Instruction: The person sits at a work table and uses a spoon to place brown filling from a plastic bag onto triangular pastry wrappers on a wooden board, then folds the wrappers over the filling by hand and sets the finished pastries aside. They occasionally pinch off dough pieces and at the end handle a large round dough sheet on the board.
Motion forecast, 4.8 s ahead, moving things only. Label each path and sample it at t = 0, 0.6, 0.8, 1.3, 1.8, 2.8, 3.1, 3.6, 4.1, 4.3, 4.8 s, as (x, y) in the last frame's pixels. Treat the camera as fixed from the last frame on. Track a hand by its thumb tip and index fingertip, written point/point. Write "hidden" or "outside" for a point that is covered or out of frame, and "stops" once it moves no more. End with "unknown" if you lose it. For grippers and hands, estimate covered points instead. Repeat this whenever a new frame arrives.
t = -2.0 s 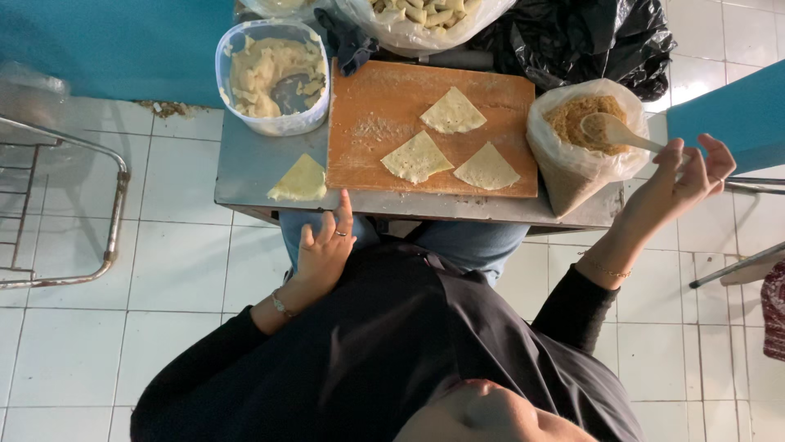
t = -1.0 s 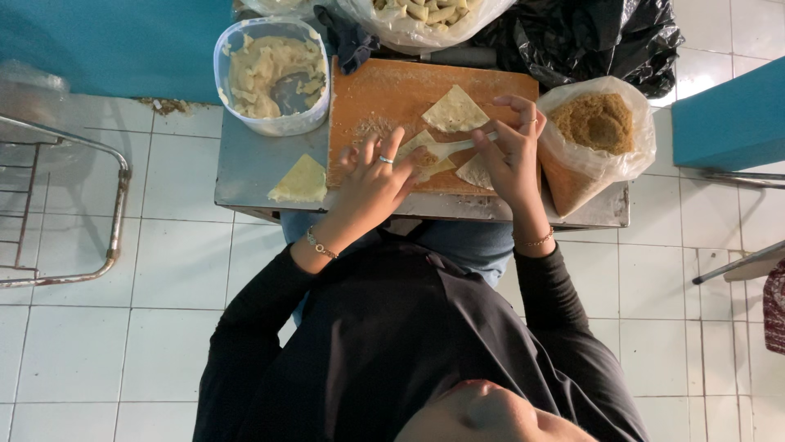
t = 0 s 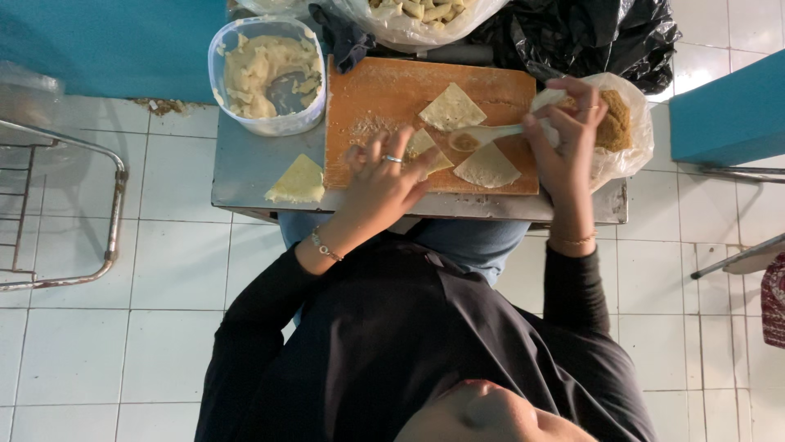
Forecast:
small cream plastic spoon: (492, 133) (527, 150) (528, 149) (525, 150) (584, 134) (633, 118) (590, 79) (492, 83) (489, 88) (490, 88) (528, 85)
left hand: (430, 188)/(440, 149) (480, 193)/(499, 157) (479, 194)/(496, 161) (474, 200)/(488, 167) (479, 178)/(479, 176) (464, 147)/(461, 137) (435, 124)/(441, 109) (441, 116)/(455, 100) (429, 118)/(450, 104) (428, 119)/(449, 108) (443, 119)/(448, 105)
right hand: (524, 123)/(531, 128) (543, 142)/(550, 137) (543, 141)/(552, 139) (543, 140)/(552, 137) (621, 138)/(625, 141) (681, 114)/(672, 124) (640, 67)/(630, 74) (516, 69)/(520, 69) (509, 75)/(516, 74) (511, 74)/(517, 73) (560, 77)/(560, 83)

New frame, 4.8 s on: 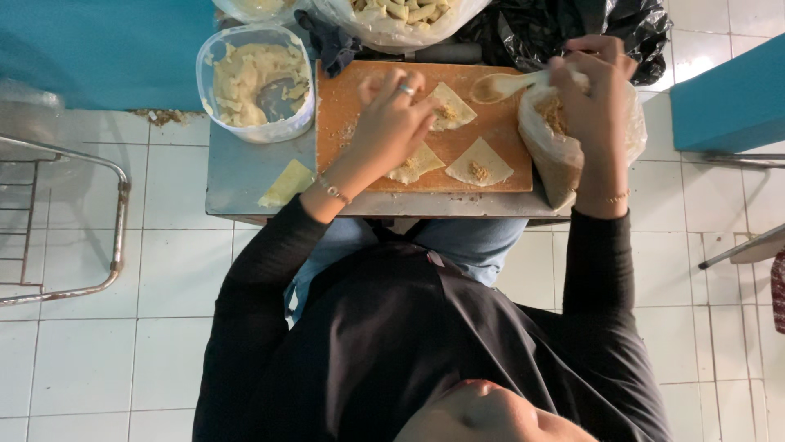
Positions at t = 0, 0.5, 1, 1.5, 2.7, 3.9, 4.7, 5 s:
small cream plastic spoon: (520, 81) (600, 118) stops
triangular pastry wrapper: (416, 163) (416, 163) (416, 163) (410, 158) (411, 157) (410, 150) stops
left hand: (437, 118)/(441, 104) (371, 156)/(362, 149) (386, 171)/(373, 162) (392, 165)/(395, 149) (398, 181)/(405, 168) (407, 175)/(404, 165) (402, 165)/(405, 153) (406, 161)/(405, 158)
right hand: (553, 72)/(553, 77) (620, 129)/(622, 133) (440, 174)/(454, 159) (420, 168)/(430, 156) (413, 189)/(423, 157) (422, 174)/(419, 158) (413, 167)/(419, 156) (417, 167)/(418, 153)

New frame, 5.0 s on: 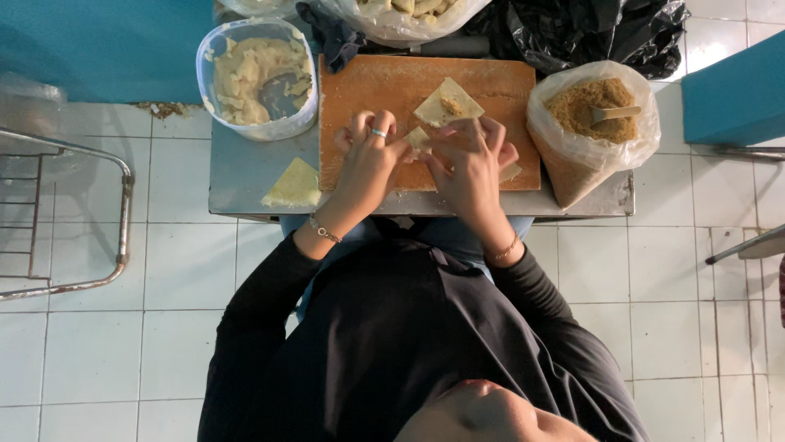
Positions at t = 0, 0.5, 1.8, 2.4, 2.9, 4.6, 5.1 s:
triangular pastry wrapper: (416, 142) (415, 142) (413, 136) (418, 129) hidden (383, 131) hidden
left hand: (411, 156)/(410, 153) (410, 160)/(403, 154) (399, 158)/(411, 133) (401, 151)/(408, 120) (412, 144)/(412, 108) (396, 139)/(389, 119) (383, 133)/(379, 110)
right hand: (422, 163)/(423, 149) (420, 160)/(420, 152) (421, 150)/(421, 139) (428, 148)/(423, 130) (430, 153)/(425, 119) (397, 147)/(386, 135) unknown

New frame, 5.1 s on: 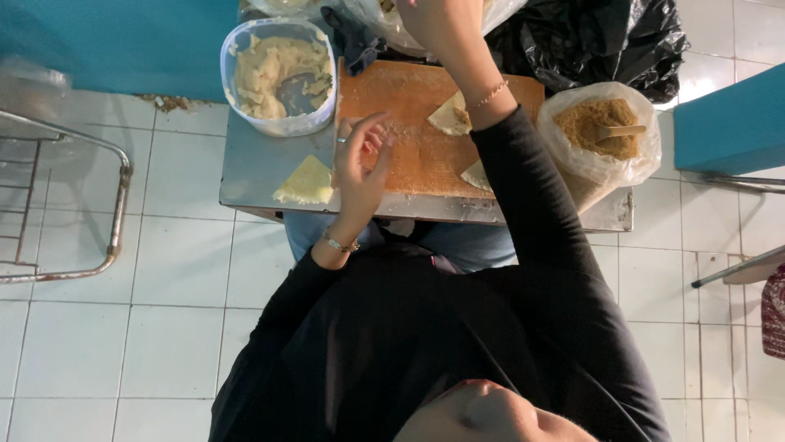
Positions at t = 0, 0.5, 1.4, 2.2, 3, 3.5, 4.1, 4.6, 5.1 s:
triangular pastry wrapper: (478, 176) (478, 176) (501, 172) (501, 165) (500, 163) stops
left hand: (392, 139)/(390, 115) (404, 140)/(410, 126) (473, 178)/(477, 168) (480, 185)/(496, 161) (485, 179)/(478, 175) (483, 175)/(473, 170) (474, 178)/(475, 171) stops

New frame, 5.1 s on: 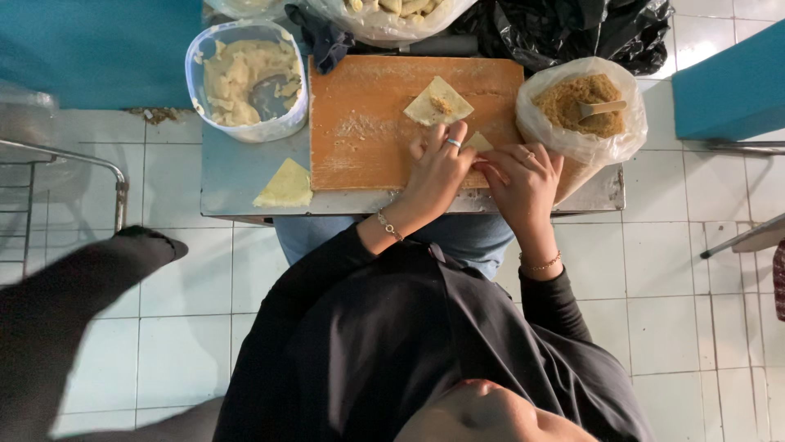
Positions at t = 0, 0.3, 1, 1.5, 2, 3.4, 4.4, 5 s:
triangular pastry wrapper: (478, 146) (476, 144) (477, 140) (476, 139) hidden (472, 121) hidden hidden
left hand: (465, 163)/(465, 159) (464, 161)/(466, 156) (462, 156)/(462, 153) (462, 161)/(467, 131) (453, 162)/(452, 148) (440, 153)/(453, 113) (412, 151)/(407, 130) (418, 111)/(408, 104)
right hand: (484, 166)/(486, 157) (484, 161)/(482, 152) (483, 153)/(484, 146) (486, 168)/(479, 143) (486, 159)/(483, 126) (491, 142)/(480, 115) unknown

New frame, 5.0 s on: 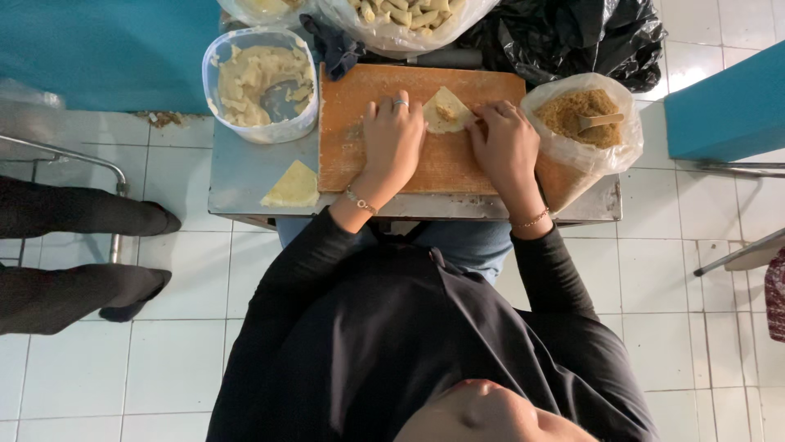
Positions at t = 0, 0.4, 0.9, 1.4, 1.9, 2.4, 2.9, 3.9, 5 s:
triangular pastry wrapper: (445, 112) (443, 112) (440, 154) (442, 156) (440, 158) stops
left hand: (421, 121)/(412, 115) (420, 114)/(422, 108) (422, 160)/(422, 149) (438, 164)/(443, 145) (430, 175)/(444, 153) (429, 174)/(440, 153) (437, 186)/(440, 167) (437, 167)/(426, 164) (426, 171)/(421, 162)
right hand: (474, 121)/(477, 112) (464, 117)/(466, 108) (462, 153)/(465, 144) (455, 173)/(459, 147) (455, 168)/(470, 130) (449, 168)/(461, 126) (453, 172)/(457, 133) (446, 165)/(446, 158) (445, 176)/(438, 166)

